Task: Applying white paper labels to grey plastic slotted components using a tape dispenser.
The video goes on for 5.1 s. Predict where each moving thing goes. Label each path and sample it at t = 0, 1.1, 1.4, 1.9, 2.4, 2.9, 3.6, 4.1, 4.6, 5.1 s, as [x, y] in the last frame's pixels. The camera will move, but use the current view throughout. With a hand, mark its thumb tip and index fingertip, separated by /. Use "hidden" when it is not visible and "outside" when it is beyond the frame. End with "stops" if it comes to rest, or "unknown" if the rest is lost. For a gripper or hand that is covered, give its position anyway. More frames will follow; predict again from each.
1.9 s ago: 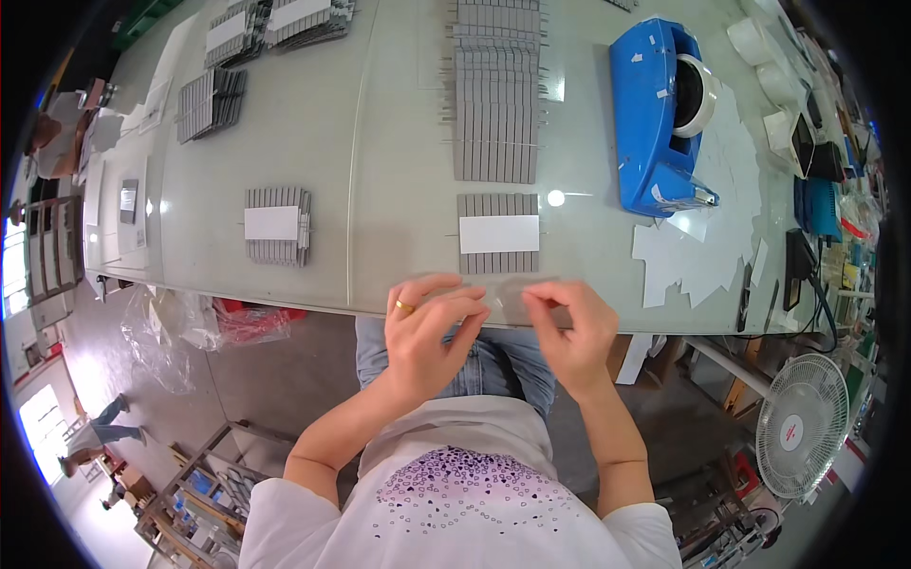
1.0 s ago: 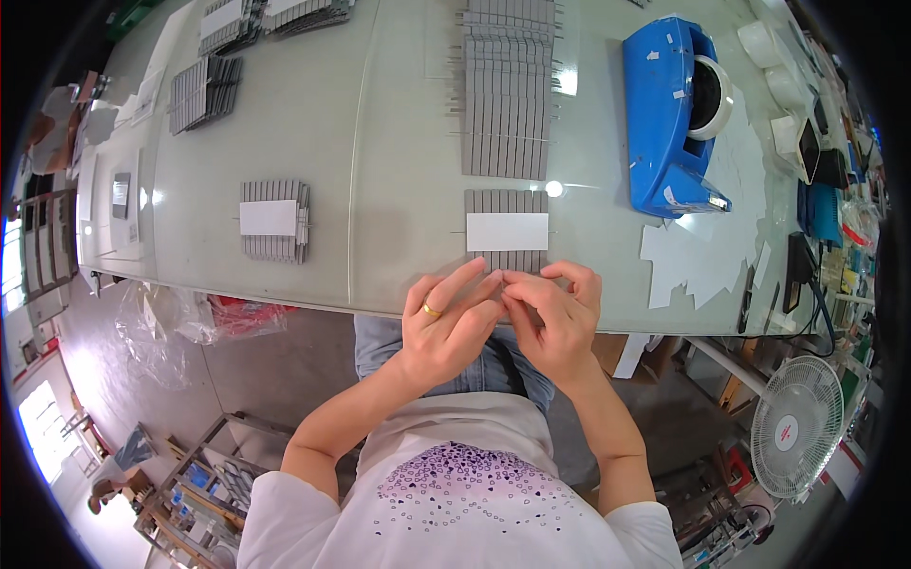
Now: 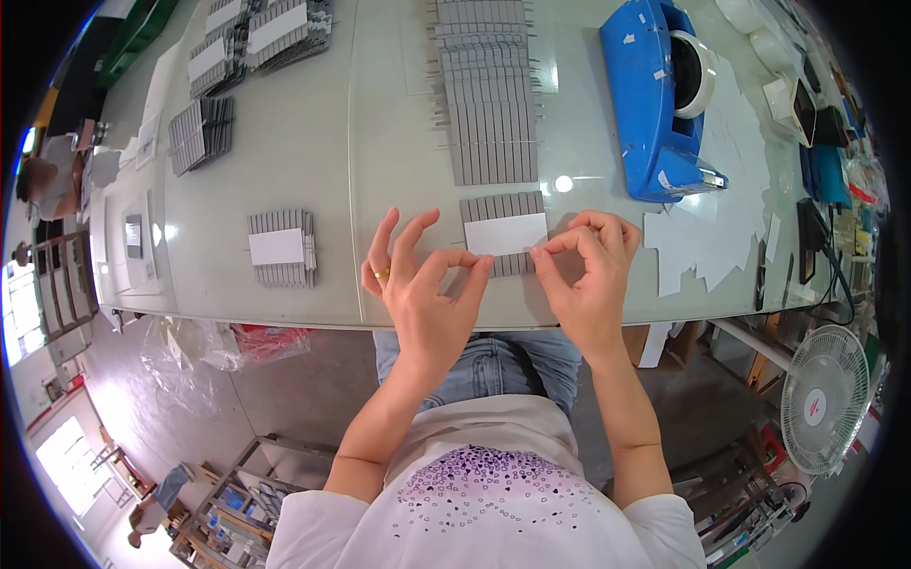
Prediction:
grey slotted plastic component with white label: [505, 233] [505, 233] [502, 232] [503, 240] [462, 328] [288, 245] [279, 249] stops
white paper label: hidden hidden hidden hidden hidden hidden [643, 297] [516, 257] [503, 251] [505, 253]
left hand: [482, 263]/[471, 271] [460, 295]/[465, 269] [467, 297]/[471, 262] [480, 293]/[472, 246] [445, 340]/[456, 324] [276, 269]/[279, 240] [443, 294]/[447, 257] [462, 293]/[465, 258] [469, 296]/[472, 258] [505, 310]/[516, 286]
right hand: [542, 253]/[556, 256] [554, 274]/[544, 249] [494, 306]/[486, 260] [569, 297]/[581, 248] [528, 249]/[521, 202] [522, 258]/[515, 220] [650, 330]/[662, 311] [553, 242]/[550, 242] [544, 237]/[541, 234] [714, 174]/[712, 166]

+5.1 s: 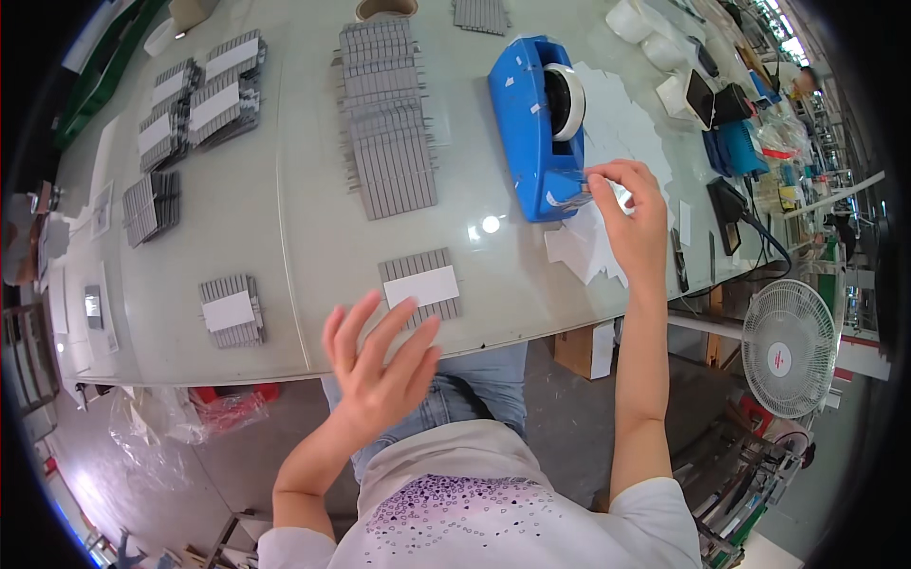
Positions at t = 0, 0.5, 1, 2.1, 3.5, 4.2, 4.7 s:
strip of clear tape: [581, 185] [586, 228] [589, 244] [421, 367] [441, 339] [433, 348] [430, 351]
left hand: [430, 341]/[435, 318] [568, 200]/[574, 200] [577, 221]/[575, 219] [394, 369]/[393, 369] [436, 351]/[432, 355] [410, 351]/[398, 355] [426, 356]/[421, 360]
right hand: [602, 181]/[600, 174] [596, 249]/[596, 249] [597, 259]/[601, 257] [458, 365]/[454, 356] [450, 338]/[453, 336] [453, 335]/[460, 333] [434, 346]/[442, 341]

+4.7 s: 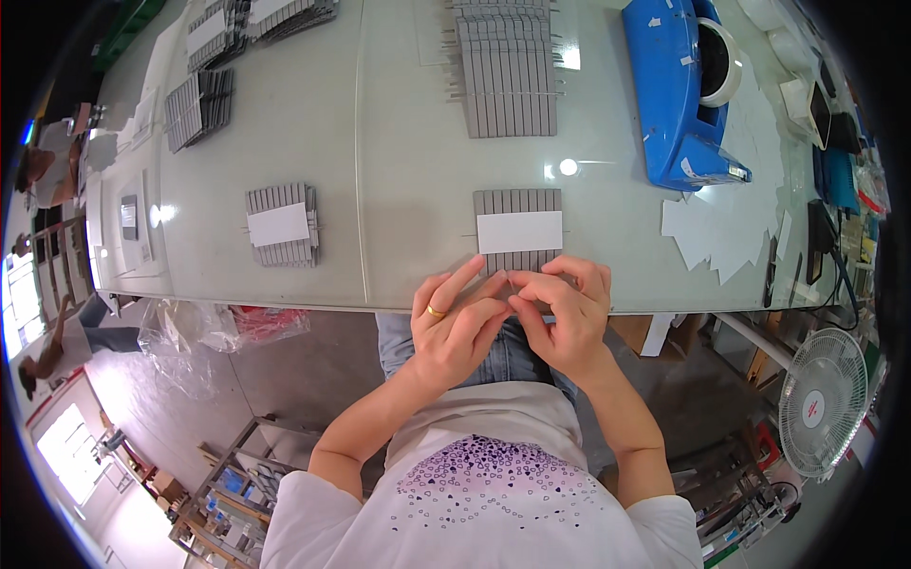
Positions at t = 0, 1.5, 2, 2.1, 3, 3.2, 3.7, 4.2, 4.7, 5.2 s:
grey slotted plastic component: [520, 230] [520, 230] [515, 228] [513, 229] [392, 306] [290, 212] [284, 220] stops
white paper label: [520, 232] [520, 232] [515, 228] [515, 229] [396, 298] [294, 209] [284, 220] stops
strip of clear tape: [510, 302] [514, 249] hidden hidden hidden hidden hidden hidden hidden hidden
left hand: [503, 304]/[497, 309] [458, 277]/[458, 257] [473, 293]/[476, 254] [472, 295]/[478, 257] [371, 303]/[390, 289] [279, 239]/[288, 214] [457, 344]/[469, 329] [512, 289]/[515, 271] [513, 276]/[518, 251] [495, 264]/[500, 240]
right hand: [515, 296]/[528, 294] [558, 268]/[562, 253] [508, 296]/[509, 249] [536, 293]/[540, 246] [612, 274]/[619, 227] [602, 264]/[612, 221] [568, 259]/[592, 230] [588, 261]/[608, 234] [595, 248]/[621, 225] [562, 243]/[585, 223]

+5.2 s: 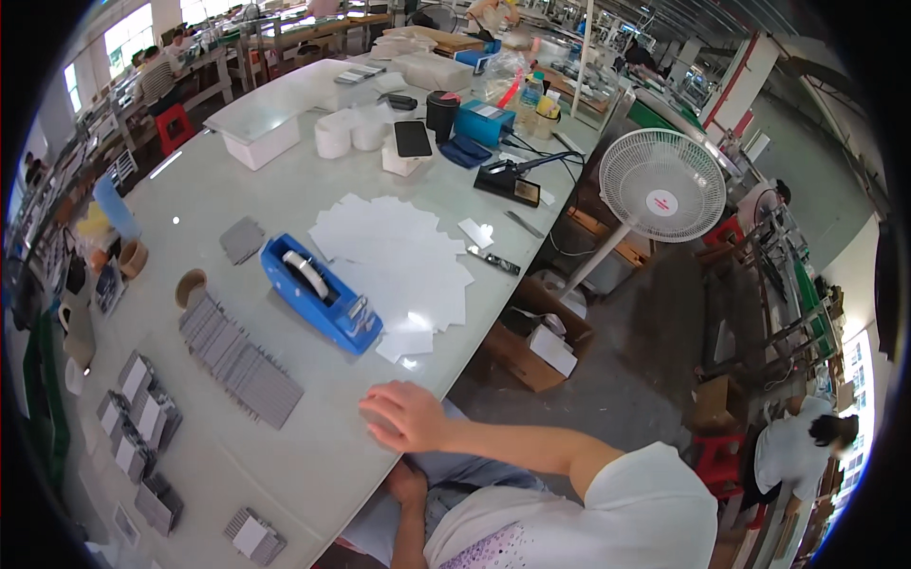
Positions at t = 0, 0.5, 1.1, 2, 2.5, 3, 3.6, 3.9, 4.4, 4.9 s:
left hand: [409, 466]/[393, 451] [421, 497]/[425, 489] [354, 466]/[368, 493] [359, 452]/[369, 474] [371, 444]/[380, 468] [381, 447]/[390, 468] [392, 444]/[398, 467] [394, 442]/[400, 467] [406, 442]/[403, 469] unknown
right hand: [374, 426]/[366, 407] [371, 436]/[360, 417] [370, 433]/[361, 415] [364, 426]/[363, 414] [377, 419]/[374, 410] [301, 395]/[276, 377] [281, 379]/[263, 373] [284, 377]/[264, 374] stops

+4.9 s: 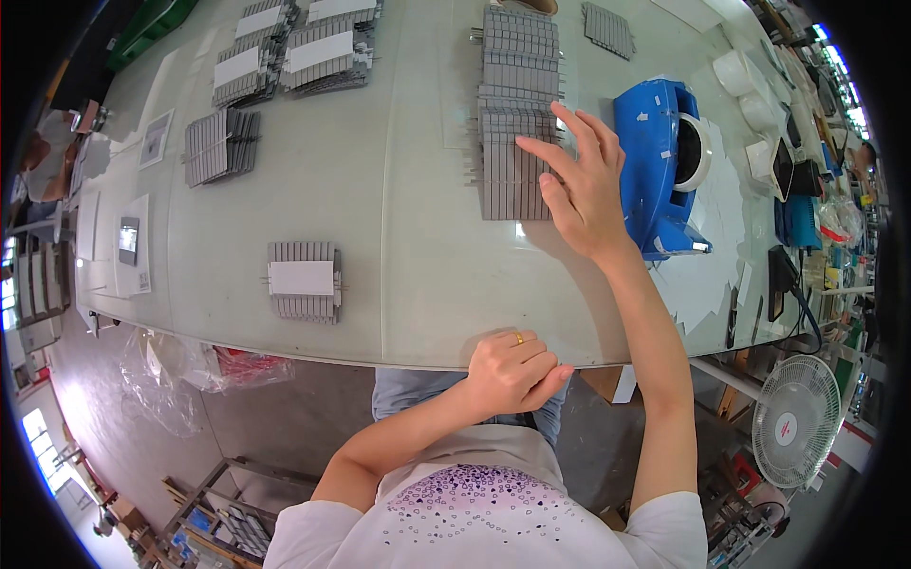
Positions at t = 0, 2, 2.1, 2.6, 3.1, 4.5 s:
grey slotted plastic component: [515, 185] [521, 244] [522, 244] [524, 242] [540, 321] [546, 318]
right hand: [553, 180]/[528, 148] [570, 240]/[572, 236] [567, 240]/[568, 235] [570, 240]/[572, 238] [585, 325]/[587, 322] [562, 318]/[563, 316]

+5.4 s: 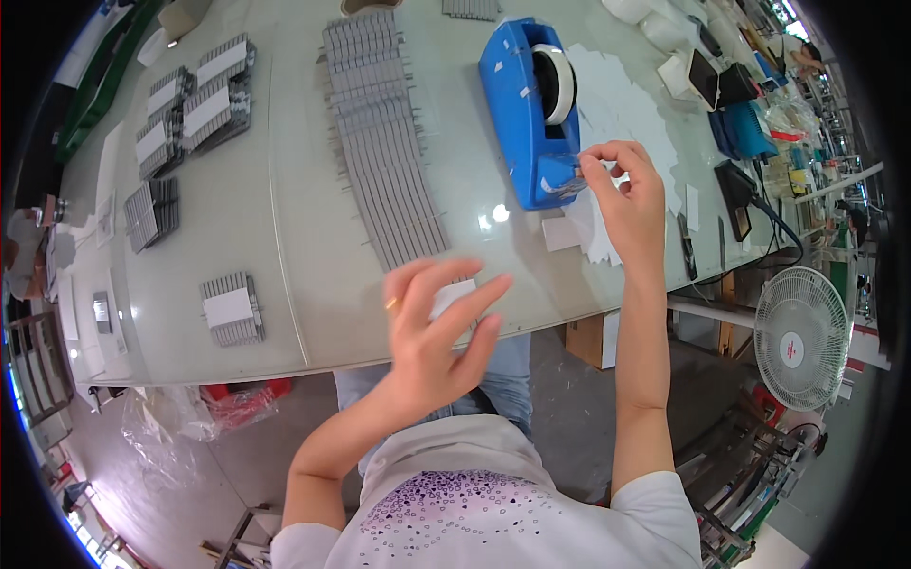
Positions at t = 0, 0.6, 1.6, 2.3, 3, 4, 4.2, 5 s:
strip of clear tape: [574, 166] [577, 221] [434, 319] [435, 335] [460, 362] [460, 357] [462, 365] [462, 368]
left hand: [488, 312]/[502, 285] [561, 188]/[563, 185] [381, 307]/[377, 297] [394, 345]/[386, 346] [425, 381]/[411, 378] [441, 364]/[429, 364] [459, 374]/[447, 377] [453, 371]/[441, 375]
right hand: [591, 162]/[593, 160] [592, 241]/[593, 242] [456, 328]/[458, 315] [471, 332]/[475, 325] [486, 357]/[502, 347] [482, 339]/[490, 337] [470, 354]/[474, 355] [468, 353]/[474, 354]

